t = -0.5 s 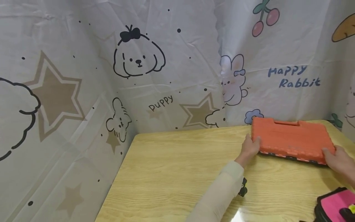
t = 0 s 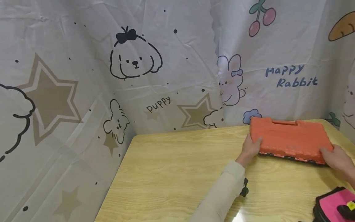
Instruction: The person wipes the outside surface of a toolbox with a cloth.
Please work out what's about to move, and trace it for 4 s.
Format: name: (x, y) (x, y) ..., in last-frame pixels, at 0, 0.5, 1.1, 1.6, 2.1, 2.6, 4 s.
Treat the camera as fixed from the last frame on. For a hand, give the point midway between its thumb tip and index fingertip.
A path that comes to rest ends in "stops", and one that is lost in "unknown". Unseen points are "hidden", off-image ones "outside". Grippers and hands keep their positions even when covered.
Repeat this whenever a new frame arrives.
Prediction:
orange plastic toolbox: (291, 140) (291, 140) (290, 140) (287, 136) (281, 138) (272, 139) (249, 159)
left hand: (250, 133) (250, 134) (249, 135) (245, 132) (240, 133) (231, 134) (205, 157)

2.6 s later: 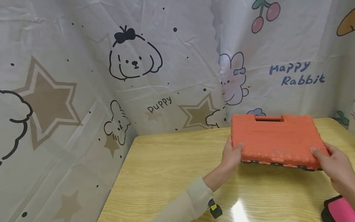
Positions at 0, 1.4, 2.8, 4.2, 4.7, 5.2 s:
orange plastic toolbox: (277, 141) (253, 161) (240, 180) (240, 180) (240, 180) hidden
left hand: (234, 135) (207, 159) (199, 180) (198, 177) (194, 163) unknown
right hand: (312, 142) (287, 159) (271, 180) unknown

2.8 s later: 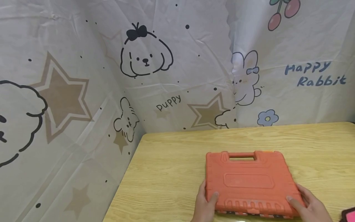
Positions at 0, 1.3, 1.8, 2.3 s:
left hand: (207, 181) (206, 178) (202, 163) unknown

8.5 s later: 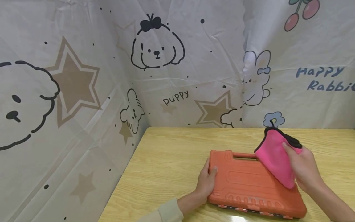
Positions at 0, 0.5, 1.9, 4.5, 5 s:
pink cloth with black trim: (277, 155) (259, 154) (233, 158) (256, 178) (268, 149)
right hand: (277, 139) (253, 140) (210, 161) (246, 165) (263, 134)

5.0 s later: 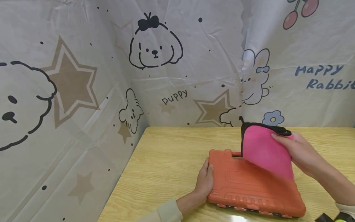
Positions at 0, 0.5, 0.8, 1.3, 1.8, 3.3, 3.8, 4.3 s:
pink cloth with black trim: (267, 149) (259, 150) (250, 156) (251, 158) (252, 167) hidden hidden hidden
right hand: (262, 134) (251, 135) (237, 149) (234, 164) (236, 174) unknown

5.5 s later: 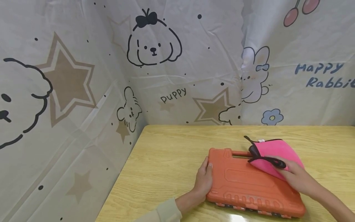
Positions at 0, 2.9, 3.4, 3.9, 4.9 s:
pink cloth with black trim: (275, 156) (283, 156) (262, 143) (248, 138) (220, 145)
right hand: (261, 158) (280, 142) (258, 128) (244, 123) (211, 136)

